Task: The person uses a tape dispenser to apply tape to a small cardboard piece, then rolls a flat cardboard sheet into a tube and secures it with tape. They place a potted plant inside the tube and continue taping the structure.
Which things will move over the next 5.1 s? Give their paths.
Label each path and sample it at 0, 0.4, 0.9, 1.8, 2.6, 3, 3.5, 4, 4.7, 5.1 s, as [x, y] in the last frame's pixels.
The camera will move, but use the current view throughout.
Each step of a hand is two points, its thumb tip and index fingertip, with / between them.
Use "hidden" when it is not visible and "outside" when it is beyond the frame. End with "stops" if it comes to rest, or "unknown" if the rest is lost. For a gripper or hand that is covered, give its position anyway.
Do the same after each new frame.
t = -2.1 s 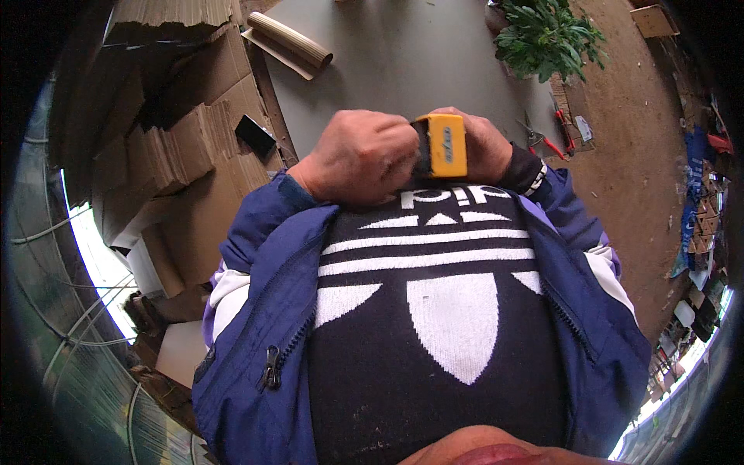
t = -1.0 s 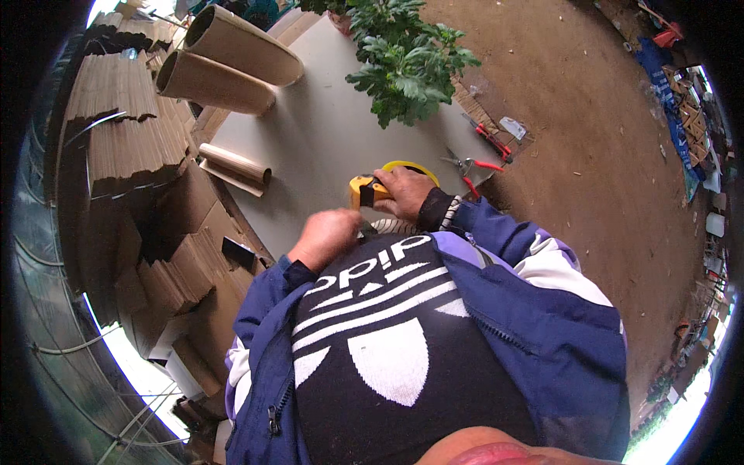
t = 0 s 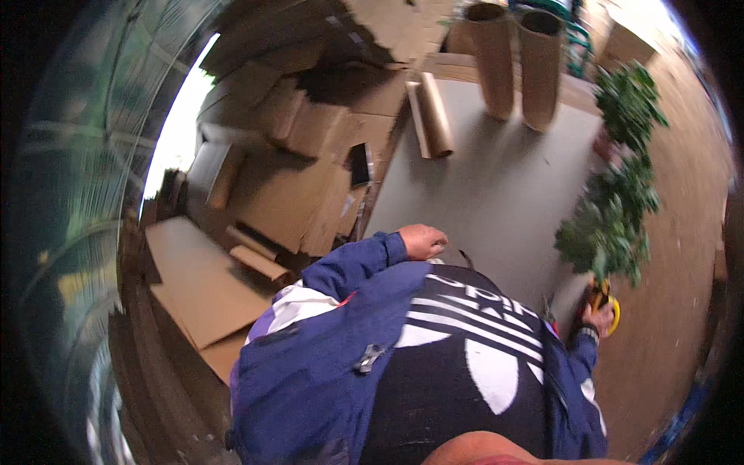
left hand: [440, 250]/[443, 244] [362, 230]/[364, 225] [336, 264]/[336, 260] [332, 287]/[331, 282] [300, 242]/[302, 243] [303, 234]/[303, 234] [320, 259]/[322, 261] [236, 356]/[233, 353] [231, 409]/[224, 408] [223, 458]/[217, 457]
right hand: [591, 308]/[614, 299] [562, 339]/[577, 328] [524, 308]/[528, 299] [514, 269]/[513, 258] [477, 304]/[481, 297] [461, 309]/[464, 301] [460, 268]/[461, 260] [428, 247]/[426, 237] [353, 286]/[351, 283] [318, 271]/[314, 272]

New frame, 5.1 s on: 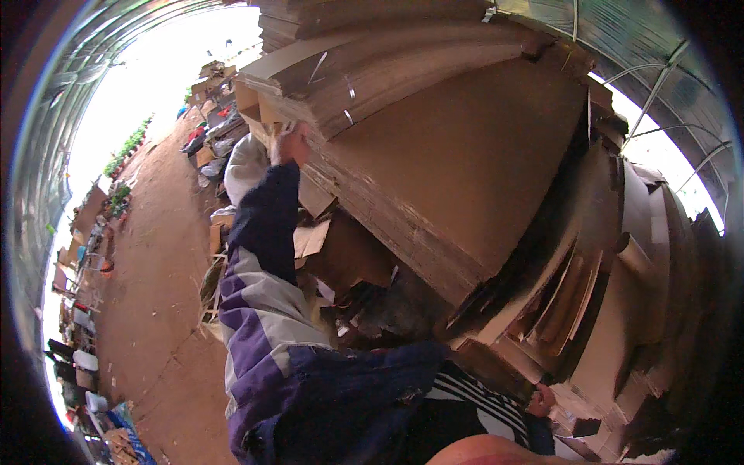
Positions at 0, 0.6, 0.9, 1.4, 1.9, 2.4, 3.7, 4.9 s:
long brown cardboard sheet: [360, 42] [358, 43] [370, 42] [419, 108] [468, 171] [474, 209] [493, 124] [502, 131]
left hand: [301, 137]/[305, 125] [278, 82]/[288, 65] [291, 85]/[304, 67] [356, 135]/[360, 127] [379, 259]/[382, 249] [391, 284]/[396, 271] [395, 192]/[387, 166] [380, 151]/[374, 132]
right hand: [539, 393]/[540, 387] [541, 354]/[543, 344] [529, 337]/[530, 326] [459, 207]/[444, 178] [473, 292]/[469, 279] [463, 326]/[462, 295] [506, 239]/[499, 222] [506, 224]/[517, 197]

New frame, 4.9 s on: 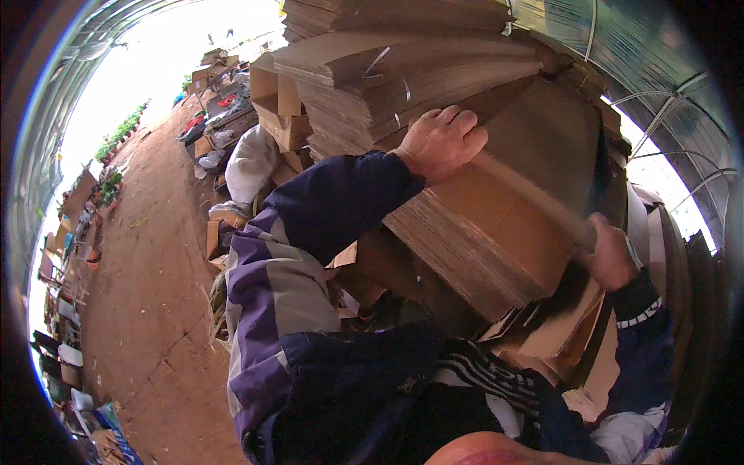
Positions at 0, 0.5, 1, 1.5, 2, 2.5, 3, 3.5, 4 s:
long brown cardboard sheet: [541, 151] [540, 150] [537, 146] [541, 152] [552, 162] [552, 170] [544, 172] [568, 171] [634, 457]
left hand: [473, 166]/[471, 146] [460, 181]/[457, 165] [459, 156]/[458, 139] [461, 167]/[461, 147] [456, 193]/[458, 169] [458, 167]/[467, 139] [453, 197]/[466, 167] [476, 190]/[471, 160] [616, 356]/[628, 356]
right hand: [578, 248]/[591, 226] [600, 232]/[613, 217] [588, 230]/[606, 223] [597, 236]/[610, 221] [609, 222]/[611, 224] [586, 240]/[593, 233] [587, 213]/[595, 202] [619, 201]/[632, 204] outside

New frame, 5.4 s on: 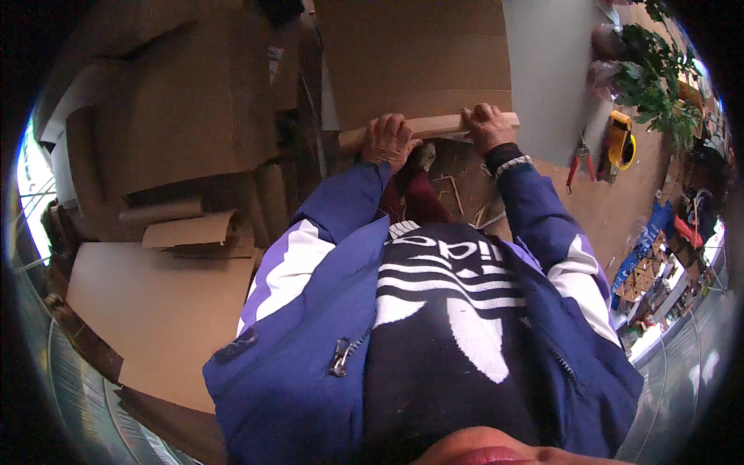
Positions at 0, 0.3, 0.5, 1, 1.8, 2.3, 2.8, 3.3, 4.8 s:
long brown cardboard sheet: [421, 76] [421, 81] [421, 59] [416, 47] [412, 27] outside outside outside [439, 56]
left hand: [418, 144]/[409, 125] [413, 121]/[403, 112] [414, 101]/[407, 97] [421, 72]/[412, 73] [423, 51]/[415, 49] [423, 41]/[417, 40] [418, 31]/[414, 34] [429, 32]/[425, 23] [451, 114]/[453, 90]
right hand: [476, 132]/[463, 109] [466, 121]/[461, 105] [461, 102]/[455, 90] [455, 90]/[449, 76] [449, 63]/[438, 56] [454, 28]/[457, 24] [439, 29]/[438, 26] [433, 27]/[440, 21] [473, 95]/[478, 85]

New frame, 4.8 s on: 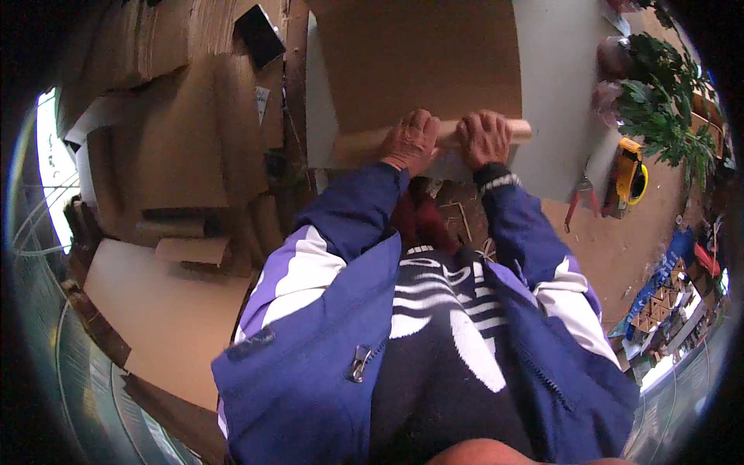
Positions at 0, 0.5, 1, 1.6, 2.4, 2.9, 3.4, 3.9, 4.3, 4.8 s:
long brown cardboard sheet: [424, 87] [419, 63] [417, 44] [412, 46] [409, 51] [402, 30] [413, 89] [411, 64] [402, 43] [404, 32]
left hand: [437, 149]/[438, 124] [431, 99]/[427, 92] [419, 61]/[409, 57] [414, 106]/[413, 93] [399, 68]/[390, 73] [395, 34]/[388, 37] [423, 152]/[419, 148] [413, 98]/[403, 97] [402, 57]/[396, 57] [404, 46]/[395, 48]
right hand: [460, 128]/[466, 117] [447, 80]/[457, 75] [434, 46]/[440, 35] [433, 107]/[430, 88] [420, 76]/[430, 65] [418, 70]/[419, 42] [444, 150]/[437, 130] [423, 84]/[435, 75] [411, 41]/[422, 39] [429, 61]/[420, 44]

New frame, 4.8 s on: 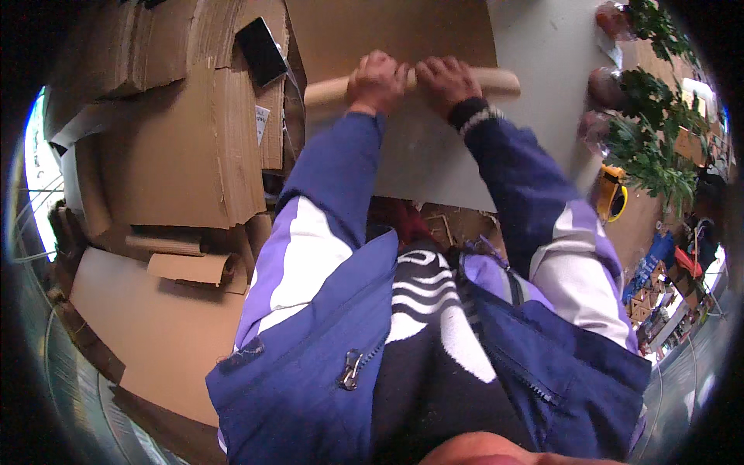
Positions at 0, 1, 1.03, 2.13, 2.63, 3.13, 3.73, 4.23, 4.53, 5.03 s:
long brown cardboard sheet: [407, 58] [439, 96] [440, 92] [447, 60] [447, 50] [432, 128] [433, 116] [433, 106] [430, 92] [457, 129]
left hand: [406, 73]/[396, 73] [421, 94]/[413, 92] [423, 93]/[417, 91] [449, 42]/[440, 42] [449, 33]/[442, 28] [430, 125]/[428, 113] [428, 98]/[421, 95] [433, 77]/[422, 79] [394, 54]/[395, 46] [543, 132]/[537, 113]
right hand: [429, 89]/[421, 71] [445, 106]/[455, 103] [447, 96]/[456, 97] [461, 45]/[467, 50] [460, 69]/[463, 35] [445, 137]/[449, 114] [447, 99]/[453, 102] [444, 114]/[444, 86] [445, 118]/[455, 86] [448, 156]/[484, 116]

